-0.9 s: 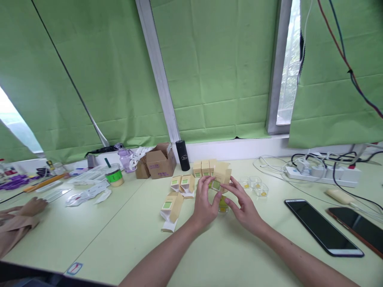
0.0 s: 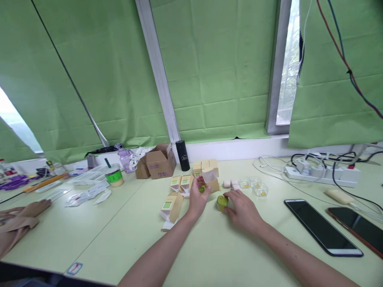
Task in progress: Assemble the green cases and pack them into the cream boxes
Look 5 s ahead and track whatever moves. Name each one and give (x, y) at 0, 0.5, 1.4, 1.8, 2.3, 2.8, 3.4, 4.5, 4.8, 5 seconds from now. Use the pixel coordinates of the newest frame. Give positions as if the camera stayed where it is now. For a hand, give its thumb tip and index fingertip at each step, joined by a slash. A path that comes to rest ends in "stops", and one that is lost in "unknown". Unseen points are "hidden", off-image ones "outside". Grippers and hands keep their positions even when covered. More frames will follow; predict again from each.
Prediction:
cream box with green label: (211, 181) (219, 197) (221, 199) (222, 199) (223, 202) (225, 206) stops
assembled green case: (222, 203) (232, 196) (233, 195) (233, 195) (236, 186) (227, 185) (228, 188) (223, 199) stops
left hand: (211, 185)/(204, 178) (217, 200)/(216, 187) (214, 188)/(213, 185) (210, 195)/(212, 182) (211, 198)/(215, 184) (213, 199)/(218, 185) stops
right hand: (229, 208)/(223, 199) (241, 203)/(235, 196) (237, 199)/(233, 195) (237, 200)/(233, 196) (238, 189)/(237, 181) (232, 190)/(229, 179) (233, 192)/(228, 183) (229, 204)/(224, 199) (228, 198)/(224, 200) (228, 197)/(223, 198)

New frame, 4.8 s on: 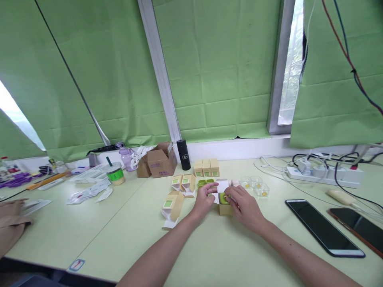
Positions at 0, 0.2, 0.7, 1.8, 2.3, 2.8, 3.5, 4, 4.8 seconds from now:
left hand: (214, 200)/(219, 185) (214, 200)/(219, 185) (215, 200)/(218, 185) (220, 194)/(218, 185) (225, 195)/(218, 186) (225, 196)/(219, 185) (225, 196)/(219, 186) (225, 196)/(217, 185) (224, 195)/(221, 193)
right hand: (229, 197)/(225, 199) (229, 196)/(224, 197) (227, 195)/(223, 200) (234, 190)/(233, 185) (233, 193)/(233, 186) (232, 193)/(232, 186) (227, 194)/(228, 189) stops

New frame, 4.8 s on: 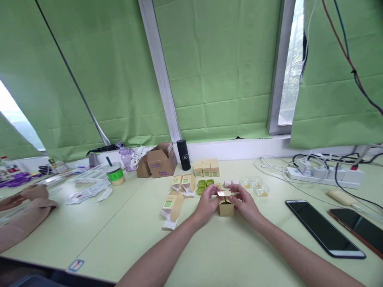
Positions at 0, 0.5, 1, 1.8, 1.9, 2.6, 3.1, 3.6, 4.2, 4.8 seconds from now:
cream box with green label: (226, 206) (225, 206) (225, 206) (225, 206) (225, 206) (225, 206) (225, 204) (225, 202) (225, 199) (225, 198)
left hand: (224, 196)/(221, 193) (224, 197)/(221, 194) (222, 192)/(222, 192) (224, 197)/(224, 193) (224, 198)/(224, 193) (224, 200)/(226, 193) (227, 201)/(227, 188) (221, 193)/(223, 189) (213, 188)/(217, 190) (211, 193)/(214, 191)
right hand: (228, 194)/(228, 188) (229, 195)/(228, 191) (230, 199)/(229, 199) (231, 204)/(230, 204) (231, 204)/(230, 205) (231, 205)/(231, 206) (233, 202)/(227, 193) (231, 205)/(226, 189) (236, 196)/(232, 188) (237, 202)/(232, 188)

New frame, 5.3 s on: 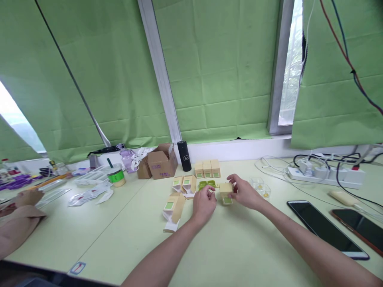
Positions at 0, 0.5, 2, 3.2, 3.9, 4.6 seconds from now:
cream box with green label: (226, 193) (227, 169) (223, 167) stops
green case shell: (202, 191) (202, 191) (202, 191) hidden (205, 191) (215, 192)
left hand: (211, 194)/(215, 192) (213, 196)/(217, 193) (217, 197)/(220, 196) (206, 191)/(208, 192) (199, 196)/(200, 197) (206, 200)/(211, 200)
right hand: (231, 194)/(227, 181) (232, 171)/(230, 163) (223, 173)/(225, 169) (231, 208)/(224, 204) (233, 204)/(229, 203) (234, 203)/(228, 200)

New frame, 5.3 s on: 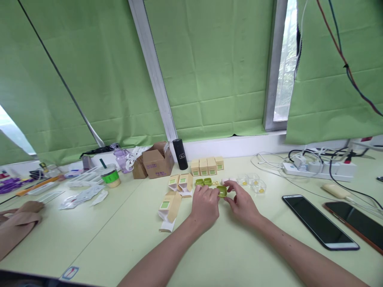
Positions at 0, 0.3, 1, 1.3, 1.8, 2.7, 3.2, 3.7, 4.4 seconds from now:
green case shell: (221, 191) (223, 189) (224, 190) (224, 190) (223, 189) (223, 189) (224, 189) (223, 194) (211, 183)
left hand: (216, 197)/(219, 198) (212, 194)/(217, 184) (214, 193)/(220, 185) (216, 193)/(219, 185) (220, 194)/(218, 189) (215, 191)/(218, 192) (216, 195)/(220, 185) (217, 199)/(228, 188) (214, 187)/(209, 177)
right hand: (228, 197)/(225, 185) (229, 194)/(227, 182) (229, 195)/(227, 183) (231, 195)/(229, 181) (230, 196)/(228, 182) (226, 195)/(224, 183) (226, 194)/(225, 184) (224, 196)/(222, 185) (229, 202)/(219, 192)

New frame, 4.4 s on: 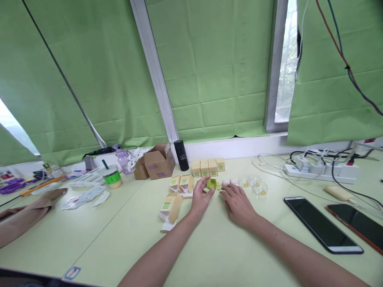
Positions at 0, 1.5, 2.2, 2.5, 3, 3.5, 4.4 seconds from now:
green case shell: (212, 184) (217, 187) (220, 189) (221, 190) (223, 192) (225, 195) (225, 196)
small yellow insert: (220, 191) (227, 186) (229, 187) (229, 187) (227, 192) hidden hidden
left hand: (215, 189)/(210, 178) (221, 192)/(215, 183) (225, 193)/(217, 184) (226, 195)/(218, 184) (228, 199)/(221, 187) (230, 202)/(224, 189) (231, 204)/(227, 190)
right hand: (230, 204)/(220, 194) (230, 186)/(228, 185) (232, 186)/(230, 185) (231, 188)/(228, 186) (232, 193)/(227, 190) (232, 194)/(226, 193) (232, 195)/(226, 198)

